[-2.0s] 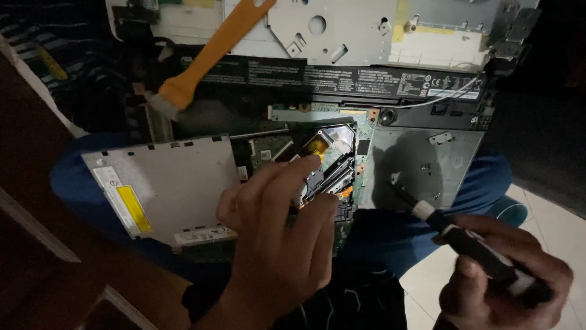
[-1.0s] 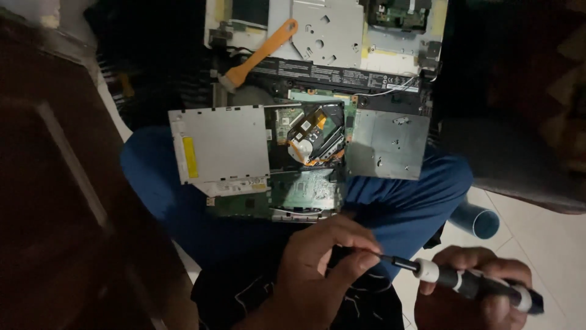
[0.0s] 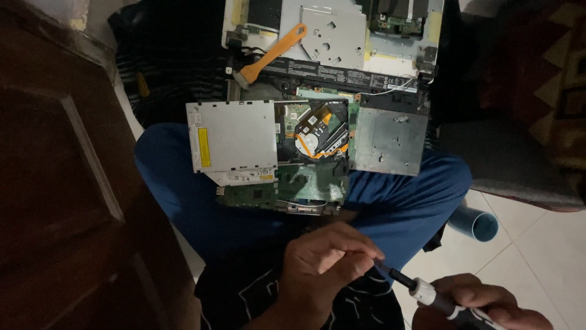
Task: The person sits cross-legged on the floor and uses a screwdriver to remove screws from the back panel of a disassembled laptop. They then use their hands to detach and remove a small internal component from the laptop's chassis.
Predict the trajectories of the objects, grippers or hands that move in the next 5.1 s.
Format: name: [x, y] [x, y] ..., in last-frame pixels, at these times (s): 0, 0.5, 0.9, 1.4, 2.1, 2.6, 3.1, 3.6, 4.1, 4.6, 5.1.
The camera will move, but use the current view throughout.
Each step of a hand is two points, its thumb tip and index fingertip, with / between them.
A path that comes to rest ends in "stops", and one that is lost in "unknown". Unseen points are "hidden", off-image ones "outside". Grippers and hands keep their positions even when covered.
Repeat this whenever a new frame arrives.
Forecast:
black and white screwdriver: [447, 307] [439, 318] [436, 317] [433, 305] [438, 301] [439, 296] [443, 286] [481, 224] [459, 197] [457, 185] [458, 185]
left hand: [370, 255]/[374, 259] [368, 253]/[376, 255] [371, 256]/[376, 254] [369, 258]/[368, 254] [372, 261]/[368, 254] [373, 258]/[371, 251] [371, 260]/[370, 234] [264, 104]/[261, 97] [239, 33]/[239, 21] [252, 24]/[248, 5] [291, 72]/[278, 87]
right hand: outside/[493, 309] [446, 312]/[434, 315] [437, 312]/[440, 317] [455, 317]/[447, 292] [464, 322]/[499, 308] [483, 322]/[496, 310] [472, 305]/[493, 294] [492, 225]/[504, 215] [470, 201]/[478, 185] [468, 188]/[472, 183] [467, 189]/[471, 185]

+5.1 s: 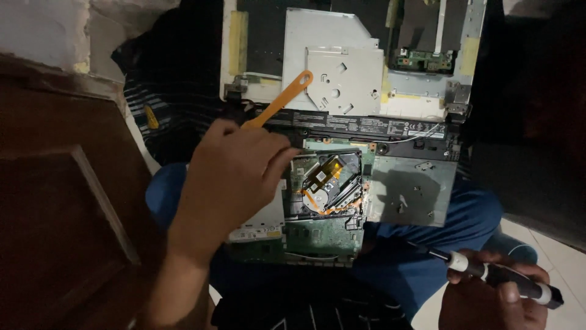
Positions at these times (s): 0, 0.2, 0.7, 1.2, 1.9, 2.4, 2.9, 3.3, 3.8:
black and white screwdriver: [490, 272] [487, 278] [492, 308] [498, 320] [450, 292] [443, 307] [423, 246] stops
opened silver optical disc drive: [283, 191] [283, 191] [283, 191] [278, 191] [275, 192] [276, 192] [276, 196] stops
left hand: [295, 149]/[282, 163] [281, 184]/[279, 171] [284, 190]/[281, 167] [286, 193]/[287, 172] [351, 188]/[346, 184] [357, 187]/[349, 175] [357, 188]/[354, 182] [354, 181]/[352, 178] [350, 172]/[353, 176]
right hand: [501, 283]/[507, 274] [502, 289]/[508, 275] [507, 320]/[519, 308] outside/[525, 320] [450, 307]/[462, 298] [456, 321]/[441, 294] [418, 258]/[426, 242] [421, 263]/[426, 235] [427, 271]/[430, 235]

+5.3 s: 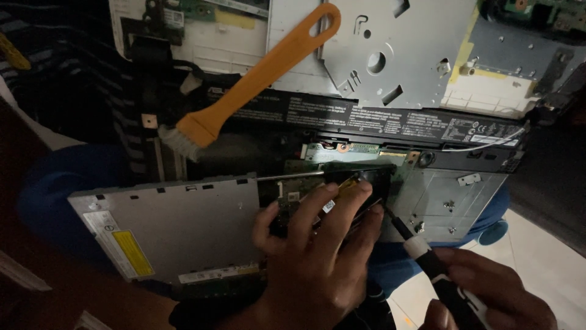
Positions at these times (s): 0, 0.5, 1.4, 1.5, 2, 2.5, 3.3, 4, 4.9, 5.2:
black and white screwdriver: [441, 279] [455, 274] [503, 288] [519, 302] [517, 321] [566, 288] [451, 45] [488, 38] [494, 34] [503, 43]
opened silver optical disc drive: [246, 225] [246, 225] [249, 222] [250, 223] [259, 239] [263, 265] [250, 245] stops
left hand: [370, 227]/[379, 219] [368, 222]/[377, 219] [382, 228]/[384, 215] [381, 233]/[388, 216] [382, 238]/[388, 226] [369, 247]/[369, 255] [365, 244]/[360, 237] [368, 240]/[362, 229] [362, 242]/[360, 232] [364, 242]/[360, 227]
right hand: [433, 290]/[448, 267] [454, 275]/[479, 271] [526, 291]/[512, 286] [523, 290]/[555, 328] [519, 326]/outside outside [433, 107]/[455, 35] [522, 98]/[537, 53] [520, 86]/[522, 38] [522, 96]/[545, 41]

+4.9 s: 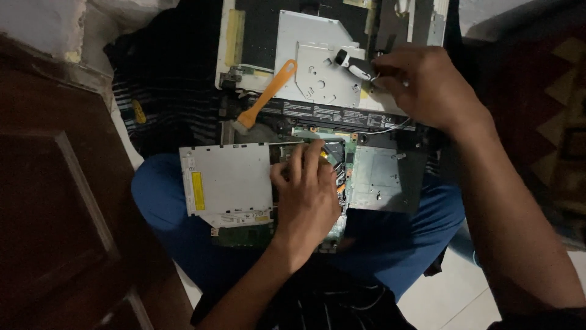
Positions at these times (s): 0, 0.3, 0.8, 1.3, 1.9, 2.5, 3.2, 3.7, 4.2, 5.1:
left hand: [328, 177]/[326, 170] [330, 178]/[326, 168] [330, 169]/[326, 169] [331, 161]/[328, 167] [332, 165]/[330, 160] [332, 166]/[328, 158] [340, 166]/[331, 168] [339, 168]/[332, 165] [333, 171]/[332, 166] [340, 168]/[333, 164]
right hand: [380, 84]/[372, 66] [376, 84]/[373, 63] [346, 181]/[347, 167] [344, 185]/[340, 168] [341, 184]/[340, 169] [342, 189]/[341, 169] [343, 191]/[341, 167] [339, 194]/[341, 168] [344, 191]/[343, 164] [348, 187]/[341, 168]

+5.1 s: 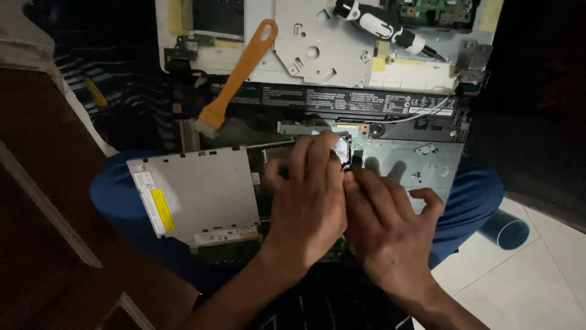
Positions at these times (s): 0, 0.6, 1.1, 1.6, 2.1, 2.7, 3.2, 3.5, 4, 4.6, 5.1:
left hand: [344, 174]/[336, 171] [339, 172]/[337, 167] [339, 173]/[336, 170] [343, 173]/[340, 161] [344, 172]/[341, 165] [346, 180]/[341, 172] [330, 184]/[340, 171] [314, 175]/[338, 164] [289, 194]/[297, 174] [307, 215]/[301, 179] [313, 214]/[301, 182]
right hand: [355, 201]/[345, 177] [353, 203]/[346, 176] [354, 205]/[345, 174] [353, 205]/[345, 175] [353, 204]/[345, 176] [354, 205]/[342, 180] [352, 199]/[350, 178] [350, 197]/[349, 180] [325, 207]/[352, 167] [327, 205]/[345, 172] [325, 198]/[343, 172]

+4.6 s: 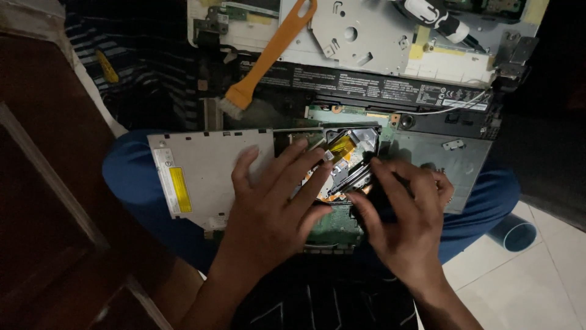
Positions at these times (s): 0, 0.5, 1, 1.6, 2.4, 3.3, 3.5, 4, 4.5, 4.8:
opened silver optical disc drive: [266, 176] [266, 177] [269, 176] [267, 178] [268, 177] [269, 179] [269, 179] [271, 183] stops
left hand: [329, 205]/[328, 168] [335, 205]/[328, 171] [327, 199]/[331, 178] [325, 197]/[332, 179] [343, 204]/[342, 176] [342, 207]/[355, 178] [343, 206]/[355, 177] [346, 206]/[359, 180] stops
right hand: [349, 197]/[372, 164] [349, 189]/[370, 163] [348, 191]/[373, 162] [346, 189]/[371, 165] [355, 187]/[357, 173] [353, 193]/[368, 174] [353, 196]/[369, 172] [354, 204]/[369, 174] [353, 207]/[369, 175] [357, 206]/[369, 178]

